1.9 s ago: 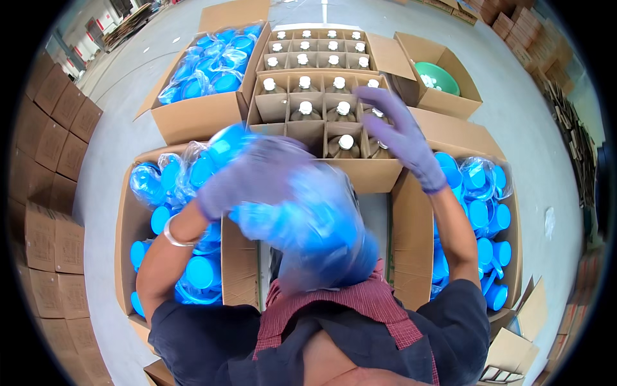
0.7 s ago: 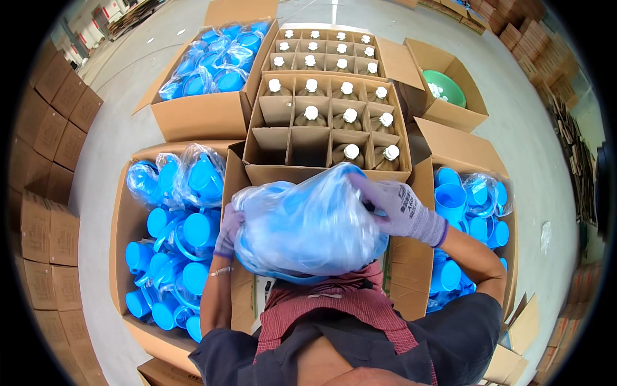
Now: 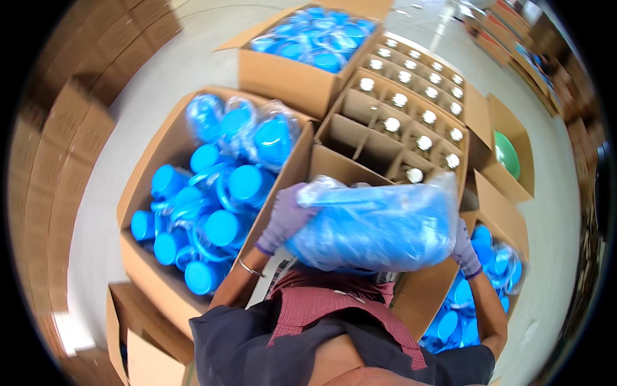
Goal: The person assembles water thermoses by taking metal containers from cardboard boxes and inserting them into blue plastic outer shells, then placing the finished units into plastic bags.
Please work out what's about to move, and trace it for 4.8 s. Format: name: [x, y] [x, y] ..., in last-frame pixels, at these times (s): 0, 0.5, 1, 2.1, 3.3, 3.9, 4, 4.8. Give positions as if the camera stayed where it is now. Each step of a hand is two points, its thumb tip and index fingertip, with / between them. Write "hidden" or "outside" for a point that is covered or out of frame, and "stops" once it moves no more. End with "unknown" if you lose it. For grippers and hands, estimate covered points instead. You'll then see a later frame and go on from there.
bagged blue thermos: [371, 227] [209, 153] [179, 158] [191, 157] stops
blue thermos shell in plastic bag: [272, 143] [272, 143] [267, 147] [373, 201] [369, 218] [354, 221] stops
blue thermos cup lid: [273, 135] [273, 135] [271, 138] [391, 76] [170, 130] [180, 148] stops
blue thermos shoulder with spout: hidden hidden hidden [383, 161] [385, 171] [367, 163] [373, 163] [378, 161]
left hand: [324, 206]/[318, 189] [210, 189]/[204, 174] [160, 179]/[165, 168] [340, 116]/[355, 105] [180, 129]/[163, 131] [350, 132]/[356, 126] [361, 136]/[364, 131] [366, 136]/[366, 122]
right hand: [433, 231]/[435, 210] [237, 215]/[221, 163] [275, 141]/[282, 113] [457, 95]/[441, 38] [419, 170]/[400, 165] [425, 151]/[425, 134] [422, 150]/[423, 135] [400, 145]/[406, 135]

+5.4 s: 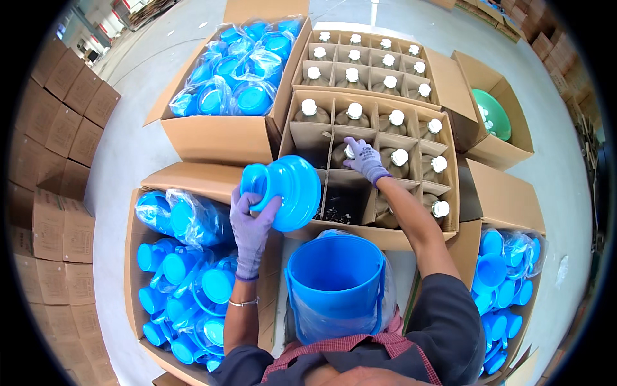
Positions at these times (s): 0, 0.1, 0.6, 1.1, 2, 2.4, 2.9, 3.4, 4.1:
blue thermos shell in plastic bag: [335, 289] [335, 289] [335, 289] [335, 289] [335, 289] [335, 289] [335, 289] [340, 297] [343, 306]
blue thermos shoulder with spout: [283, 192] [281, 197] [258, 174] [319, 94] [329, 130] [334, 98] [309, 82] [336, 236] [344, 249]
silver thermos liner with white stopper: [346, 156] [348, 155] [355, 129] [337, 160] [330, 178] [341, 171] [331, 205] [333, 196] [341, 213]
left hand: [278, 201]/[265, 203] [274, 205]/[262, 208] [239, 184]/[238, 183] [287, 89]/[264, 58] [331, 150]/[292, 90] [325, 167]/[276, 81] [283, 153]/[255, 99] [306, 274]/[295, 226] [328, 248]/[318, 224]
right hand: [345, 164]/[347, 140] [346, 160]/[348, 136] [362, 100]/[368, 52] [379, 96]/[379, 72] [372, 112]/[352, 95] [377, 88]/[363, 69] [350, 128]/[345, 79] [372, 237]/[361, 218] [358, 218]/[326, 208]

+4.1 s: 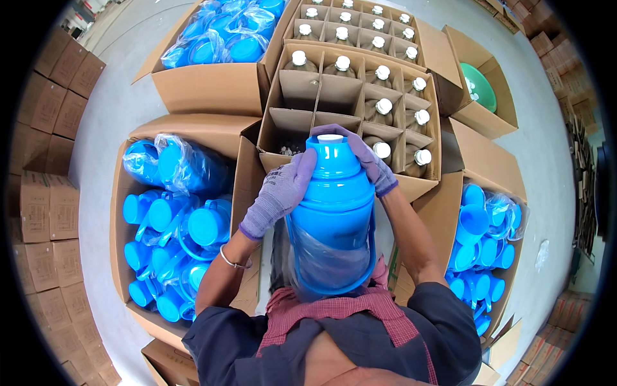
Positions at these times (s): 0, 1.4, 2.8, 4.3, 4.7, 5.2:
blue thermos shell in plastic bag: [331, 241] [332, 228] [363, 258] [344, 282] [342, 280] [337, 247]
blue thermos shoulder with spout: [333, 174] [335, 175] [400, 228] [391, 245] [357, 236] [385, 209]
left hand: [316, 172]/[306, 153] [315, 157]/[318, 149] [379, 300]/[380, 282] [329, 287]/[335, 275] [380, 298]/[393, 290] [259, 213]/[263, 199]
right hand: [346, 137]/[316, 133] [331, 152]/[308, 141] [409, 199]/[397, 162] [405, 240]/[388, 181] [359, 234]/[340, 187] [422, 259]/[415, 245]

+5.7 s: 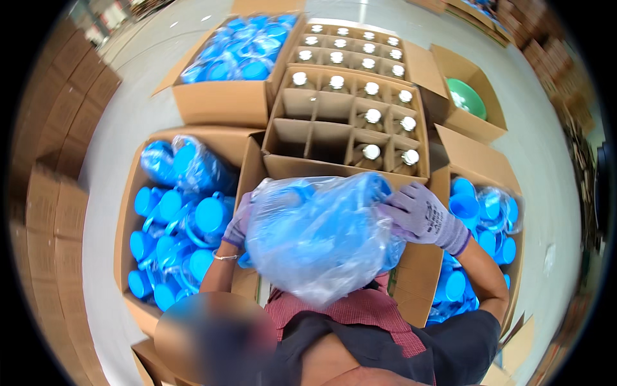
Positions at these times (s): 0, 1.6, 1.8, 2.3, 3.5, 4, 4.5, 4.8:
blue thermos shell in plastic bag: [323, 232] [221, 179] [227, 174] stops
blue thermos shell in plastic bag: [202, 168] [202, 168] [202, 168] [191, 169] [354, 131] [300, 218] [315, 218] [312, 213]
blue thermos cup lid: [187, 159] [187, 159] [187, 159] [173, 156] [370, 76] [290, 143] [306, 136] [303, 123]
blue thermos shoulder with spout: [368, 201] [217, 168] [226, 164] stops
blue thermos shoulder with spout: hidden hidden hidden hidden hidden [294, 177] [309, 173] [311, 165]
left hand: [271, 210]/[274, 201] [209, 175]/[222, 163] [201, 157]/[196, 152] [175, 143]/[172, 137] outside [285, 99]/[300, 103] [291, 118]/[292, 113] [284, 117]/[277, 109]
right hand: [390, 229]/[377, 208] [233, 172]/[226, 147] [254, 165]/[252, 149] [260, 188]/[258, 176] [361, 191]/[372, 160] [337, 265]/[335, 228] [340, 178]/[323, 122] [303, 113]/[308, 87]

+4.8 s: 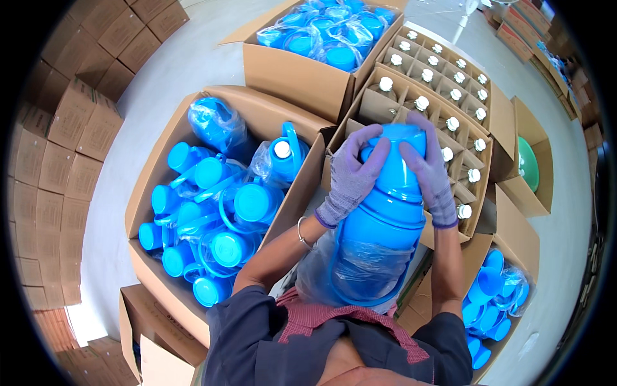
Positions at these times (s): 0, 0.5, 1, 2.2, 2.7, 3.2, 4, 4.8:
blue thermos shell in plastic bag: [366, 251] [362, 250] [374, 255] [382, 230] [383, 218] [383, 212] stops
blue thermos cup lid: [395, 156] [271, 144] [282, 146] stops
blue thermos shoulder with spout: [386, 205] [388, 191] [400, 195] [405, 174] [403, 159] [401, 119] [372, 122] [381, 43]
silver thermos liner with white stopper: [418, 106] [418, 106] [418, 106] [418, 106] [418, 106] [421, 105] [449, 81] [422, 96]
left hand: [378, 140]/[371, 126] [286, 161]/[271, 148] [322, 153]/[312, 146] [372, 127]/[382, 130] [382, 128]/[385, 125] [400, 133]/[397, 113] [367, 129]/[355, 125] [363, 37]/[355, 24]
right hand: [402, 148]/[412, 114] [399, 162]/[400, 136] [410, 175]/[420, 150] [432, 159]/[434, 137] [425, 154]/[433, 133] [419, 96]/[424, 85] [466, 71]/[477, 52] [437, 77]/[459, 56]

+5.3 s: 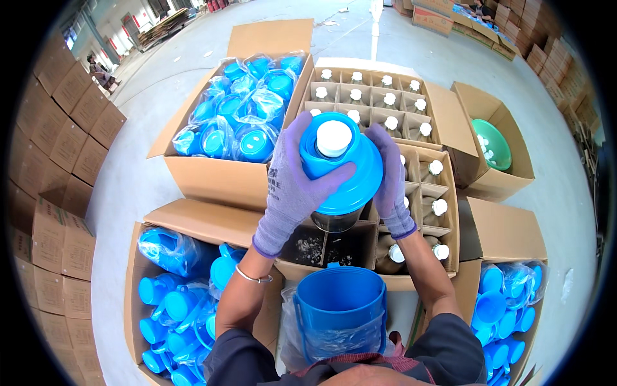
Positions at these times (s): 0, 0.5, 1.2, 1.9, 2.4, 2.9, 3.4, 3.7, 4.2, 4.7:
blue thermos shoulder with spout: [339, 164] [334, 170] [333, 173] [335, 178] [340, 178] [340, 179] [340, 179] [343, 178] stops
silver thermos liner with white stopper: [336, 214] [334, 216] [332, 224] [332, 226] [335, 227] stops
left hand: [349, 170]/[307, 116] [338, 178]/[299, 121] [326, 226]/[293, 151] [325, 215]/[289, 159] [330, 217]/[293, 160] [331, 218]/[294, 162] [327, 220]/[294, 163] [327, 219]/[295, 163] [328, 218]/[295, 166] [333, 222]/[296, 168]
right hand: [378, 152]/[374, 128] [374, 156]/[357, 137] [381, 158]/[363, 142] [384, 161]/[363, 144] [386, 161]/[366, 145] [387, 161]/[367, 146] [382, 163]/[367, 146] [379, 164]/[368, 146] [384, 162]/[369, 145] [385, 164]/[371, 145]

